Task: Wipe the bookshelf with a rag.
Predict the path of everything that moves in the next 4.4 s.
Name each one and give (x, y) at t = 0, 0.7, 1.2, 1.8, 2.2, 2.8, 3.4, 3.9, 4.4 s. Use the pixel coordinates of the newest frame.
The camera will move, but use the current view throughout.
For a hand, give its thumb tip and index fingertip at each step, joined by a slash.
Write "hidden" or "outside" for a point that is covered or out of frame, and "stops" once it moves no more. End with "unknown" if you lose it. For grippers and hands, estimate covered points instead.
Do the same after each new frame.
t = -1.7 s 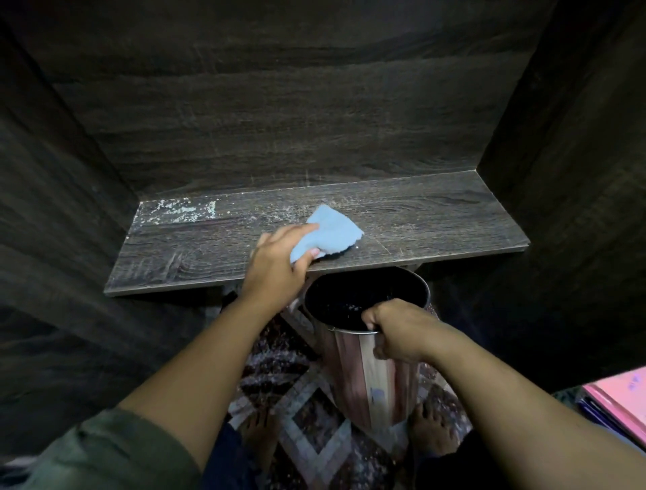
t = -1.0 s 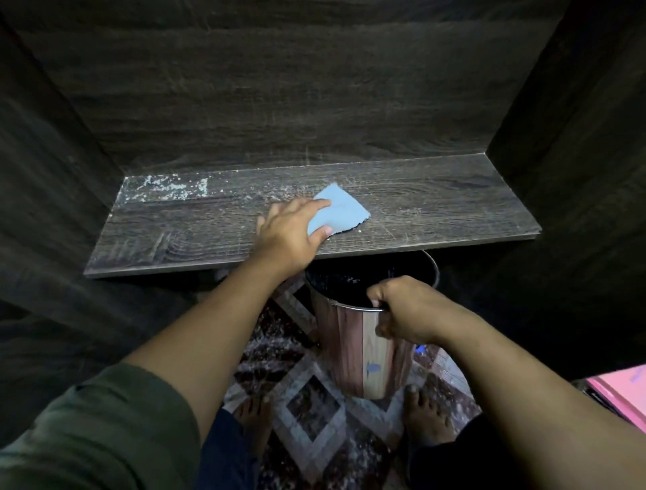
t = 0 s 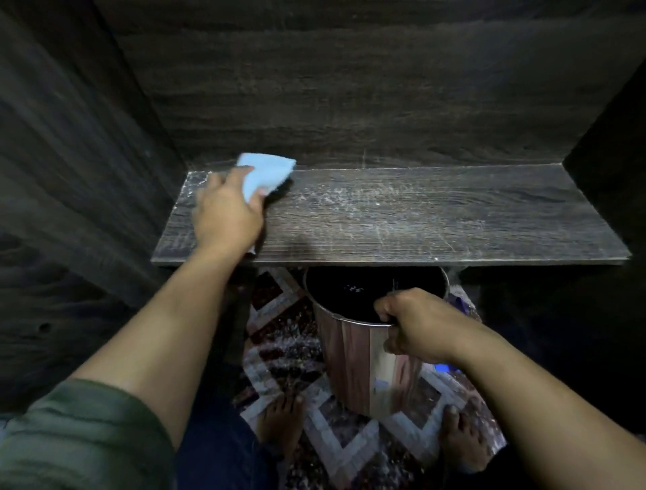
light blue rag: (262, 176) (308, 205) (273, 193) (316, 186) (389, 207) (409, 232) (413, 256) (378, 244) (263, 153)
wood-patterned waste bin: (372, 335) (370, 336) (387, 337) (412, 339) (416, 340) (432, 350) (428, 352) (409, 353) (371, 341)
left hand: (261, 191)/(249, 172) (315, 213)/(296, 200) (285, 203)/(261, 191) (324, 198)/(312, 182) (375, 212)/(378, 201) (402, 249)/(402, 231) (400, 266)/(409, 251) (365, 257)/(372, 239) (269, 165)/(259, 140)
right hand: (390, 339)/(401, 324) (382, 343)/(394, 329) (396, 344)/(409, 332) (423, 347)/(437, 337) (428, 351)/(436, 336) (445, 365)/(457, 349) (443, 363)/(455, 349) (429, 359)/(439, 349) (392, 344)/(398, 337)

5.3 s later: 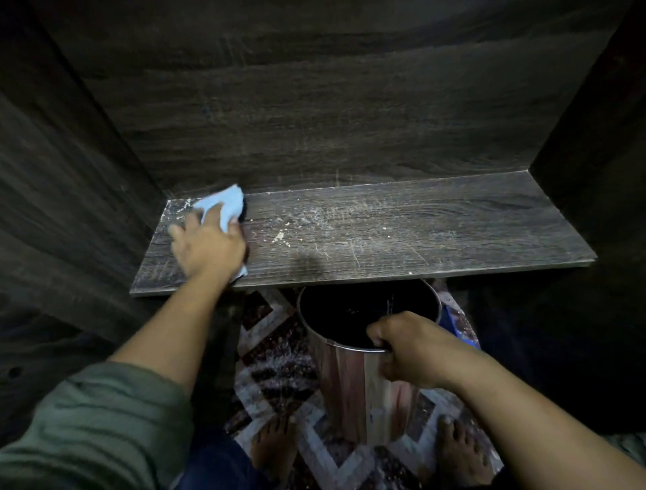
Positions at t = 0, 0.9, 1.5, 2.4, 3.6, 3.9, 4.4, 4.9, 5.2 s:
light blue rag: (222, 210) (318, 210) (367, 197) (273, 211) (182, 214) (184, 226) (276, 223) (270, 215) (338, 228)
wood-patterned waste bin: (368, 356) (406, 355) (413, 347) (392, 353) (337, 351) (349, 354) (346, 358) (371, 356) (377, 354)
left hand: (232, 219)/(216, 204) (323, 227)/(320, 207) (361, 209)/(364, 194) (273, 219)/(269, 206) (194, 217)/(185, 193) (213, 225)/(190, 206) (273, 227)/(271, 196) (283, 222)/(272, 200) (337, 243)/(341, 226)
right hand: (386, 363)/(392, 350) (416, 354)/(424, 351) (421, 358)/(406, 346) (406, 358)/(386, 348) (357, 357)/(345, 350) (365, 364)/(357, 355) (359, 368)/(357, 357) (380, 371)/(388, 359) (388, 370)/(392, 356)

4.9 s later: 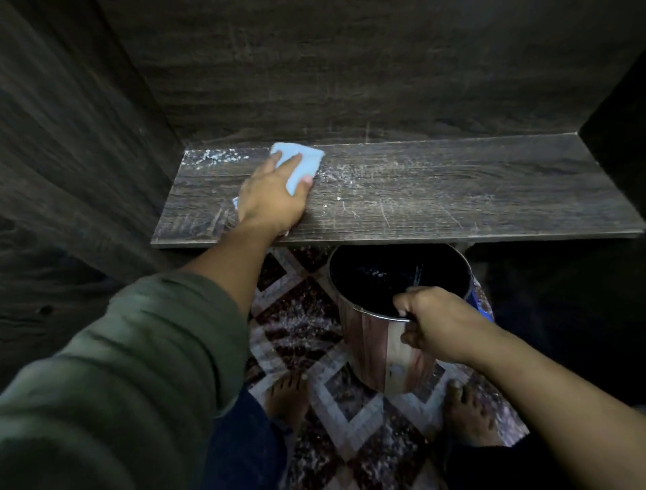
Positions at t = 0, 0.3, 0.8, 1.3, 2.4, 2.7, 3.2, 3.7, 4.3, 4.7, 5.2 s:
light blue rag: (294, 170) (366, 186) (381, 173) (410, 217) (320, 134) (317, 153) (343, 224) (310, 183) (270, 159) (280, 217) (257, 178)
wood-patterned waste bin: (396, 318) (402, 317) (416, 324) (426, 322) (394, 316) (397, 316) (392, 315) (393, 315) (384, 315) stops
left hand: (308, 177)/(296, 154) (365, 202)/(369, 184) (367, 188)/(378, 163) (408, 236)/(413, 214) (327, 136)/(322, 113) (331, 161)/(319, 141) (366, 192)/(359, 187) (323, 164)/(316, 145) (282, 157)/(270, 143) (301, 186)/(287, 183) (262, 169)/(254, 158)
right hand: (403, 333)/(415, 321) (412, 333)/(418, 319) (429, 339)/(440, 330) (438, 334)/(450, 327) (411, 314)/(413, 313) (408, 314)/(396, 311) (406, 318)/(401, 312) (407, 319)/(404, 313) (396, 321)/(397, 312) stops

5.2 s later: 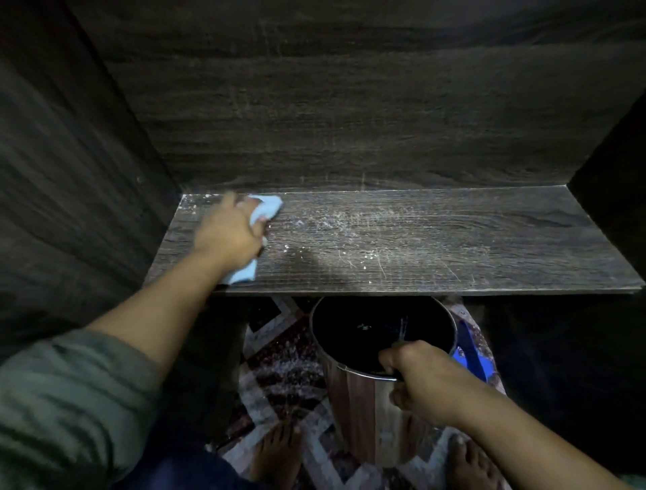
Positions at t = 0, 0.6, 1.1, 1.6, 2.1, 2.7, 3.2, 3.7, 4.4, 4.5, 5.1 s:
light blue rag: (256, 224) (210, 218) (242, 230) (365, 273) (361, 242) (388, 282) (329, 279) (181, 196) (248, 203) (291, 211) (209, 210)
wood-patterned waste bin: (383, 378) (377, 368) (380, 372) (395, 374) (410, 380) (421, 390) (395, 379) (375, 380) (384, 383) stops
left hand: (262, 216)/(254, 204) (216, 213)/(203, 203) (243, 202)/(237, 192) (372, 265)/(374, 259) (369, 233)/(380, 224) (398, 285)/(394, 258) (344, 286)/(330, 261) (218, 211)/(175, 180) (263, 198)/(244, 191) (298, 209)/(286, 194) (220, 185)/(202, 191)
right hand: (395, 385)/(398, 376) (391, 386)/(389, 374) (395, 384)/(387, 371) (408, 387)/(399, 377) (427, 394)/(416, 382) (441, 408)/(444, 397) (410, 382)/(403, 378) (395, 388)/(396, 378) (397, 397)/(400, 381) (394, 397)/(393, 382) (398, 402)/(405, 386)

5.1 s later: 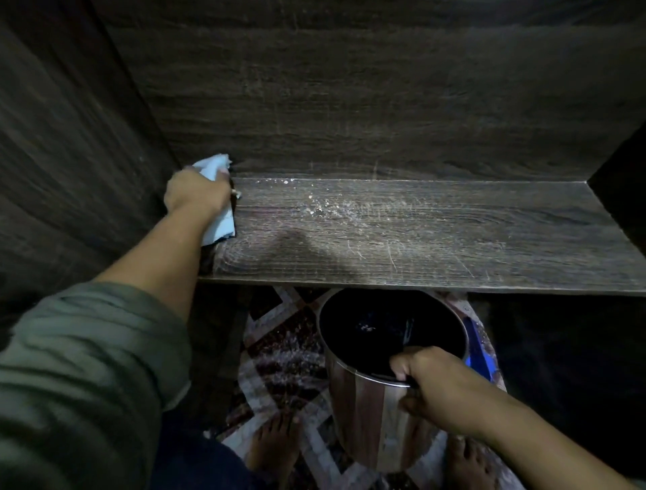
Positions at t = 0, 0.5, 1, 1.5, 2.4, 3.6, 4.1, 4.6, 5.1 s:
light blue rag: (214, 194) (296, 179) (329, 195) (351, 182) (418, 289) (407, 281) (215, 191) (209, 191) (311, 192)
wood-patterned waste bin: (390, 378) (388, 374) (406, 378) (409, 377) (427, 390) (423, 390) (392, 372) (378, 364) (391, 368)
left hand: (226, 168)/(207, 174) (292, 180)/(291, 168) (321, 187)/(335, 177) (334, 187)/(348, 166) (424, 294)/(430, 289) (419, 289)/(407, 275) (231, 193)/(209, 174) (217, 177)/(189, 172) (326, 178)/(301, 173)
right hand: (405, 399)/(413, 383) (399, 384)/(398, 373) (416, 391)/(421, 382) (423, 392)/(435, 385) (446, 408)/(458, 398) (440, 392)/(445, 390) (406, 370)/(414, 370) (393, 374)/(393, 365) (408, 383)/(416, 373)

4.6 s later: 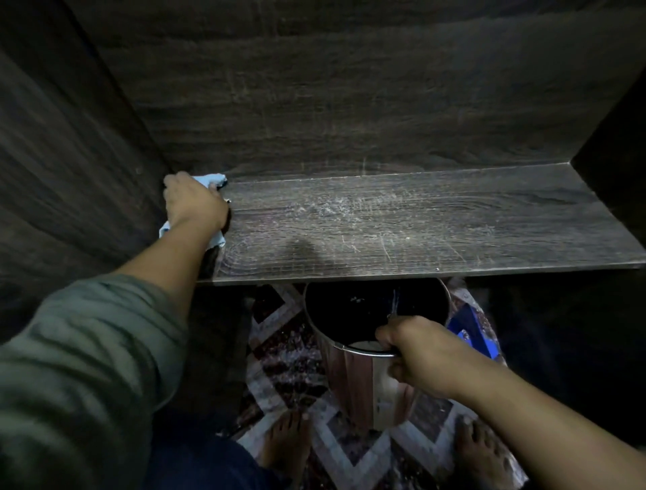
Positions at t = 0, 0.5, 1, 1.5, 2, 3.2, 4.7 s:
light blue rag: (202, 198) (301, 192) (393, 227) (380, 188) (446, 286) (429, 238) (320, 239)
wood-patterned waste bin: (376, 352) (388, 354) (453, 364) (465, 360) (463, 374) (468, 369) (387, 355)
left hand: (209, 184)/(181, 181) (314, 177)/(290, 174) (404, 215)/(403, 213) (402, 183)/(394, 180) (456, 278)/(463, 270) (445, 233)/(447, 222) (329, 254)/(320, 235)
right hand: (391, 360)/(390, 351) (405, 368)/(412, 356) (462, 378)/(477, 372) (477, 369)/(474, 362) (477, 379)/(491, 377) (487, 378)/(497, 374) (405, 360)/(400, 355)

